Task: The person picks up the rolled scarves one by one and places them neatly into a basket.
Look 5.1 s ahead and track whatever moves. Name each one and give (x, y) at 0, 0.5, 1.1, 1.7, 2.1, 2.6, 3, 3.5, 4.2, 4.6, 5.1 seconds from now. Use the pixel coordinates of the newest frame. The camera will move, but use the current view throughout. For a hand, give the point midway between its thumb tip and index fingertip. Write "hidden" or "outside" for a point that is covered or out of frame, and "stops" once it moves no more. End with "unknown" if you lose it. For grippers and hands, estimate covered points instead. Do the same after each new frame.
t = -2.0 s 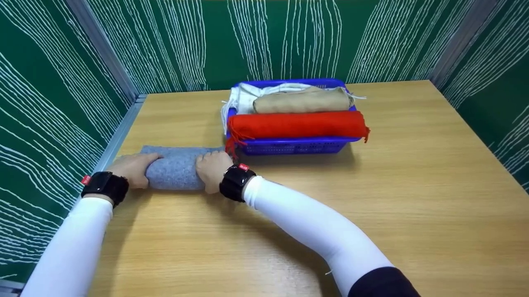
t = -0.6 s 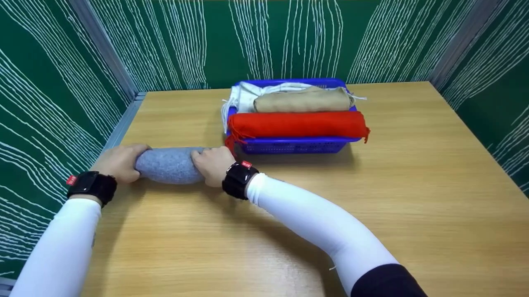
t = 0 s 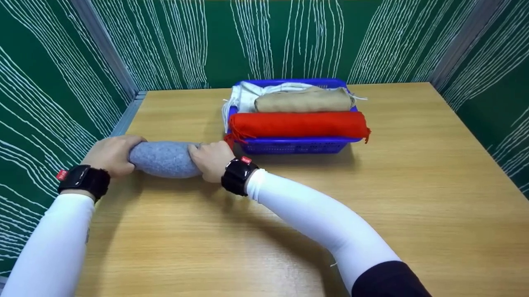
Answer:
rolled grey scarf: (165, 159) (162, 153) (157, 145) (154, 136) (154, 128) (158, 122) (157, 116) (160, 109) (171, 97) (180, 94) (193, 90)
left hand: (153, 153) (148, 147) (146, 140) (143, 131) (142, 123) (146, 117) (144, 112) (146, 106) (156, 96) (163, 94) (173, 90)
right hand: (212, 159) (210, 154) (207, 143) (205, 135) (208, 126) (213, 120) (213, 114) (215, 103) (228, 90) (236, 88) (248, 86)

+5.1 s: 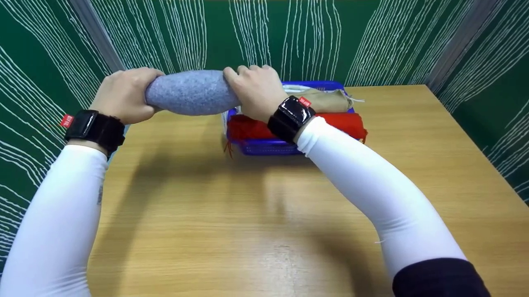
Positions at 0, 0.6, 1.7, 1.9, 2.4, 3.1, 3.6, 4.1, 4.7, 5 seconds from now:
rolled grey scarf: (193, 92) (207, 90) (234, 85) (237, 85) (244, 83) (254, 82) (263, 81) (274, 81) (284, 82) (291, 84)
left hand: (173, 92) (186, 92) (209, 86) (213, 87) (219, 84) (229, 83) (237, 82) (248, 83) (258, 83) (263, 85)
right hand: (247, 88) (259, 87) (283, 83) (287, 82) (294, 81) (303, 80) (312, 79) (319, 78) (330, 80) (335, 82)

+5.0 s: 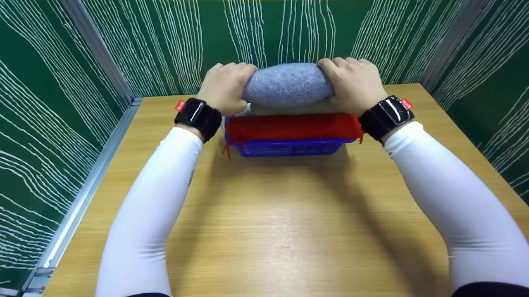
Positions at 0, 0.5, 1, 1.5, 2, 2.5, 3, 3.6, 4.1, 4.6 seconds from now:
rolled grey scarf: (288, 85) (296, 85) (299, 83) (298, 87) (295, 91) (295, 93) stops
left hand: (260, 86) (269, 86) (271, 83) (271, 87) (272, 92) (273, 97) (284, 96) stops
right hand: (331, 82) (337, 84) (344, 78) (335, 87) (337, 88) (338, 91) (332, 95) stops

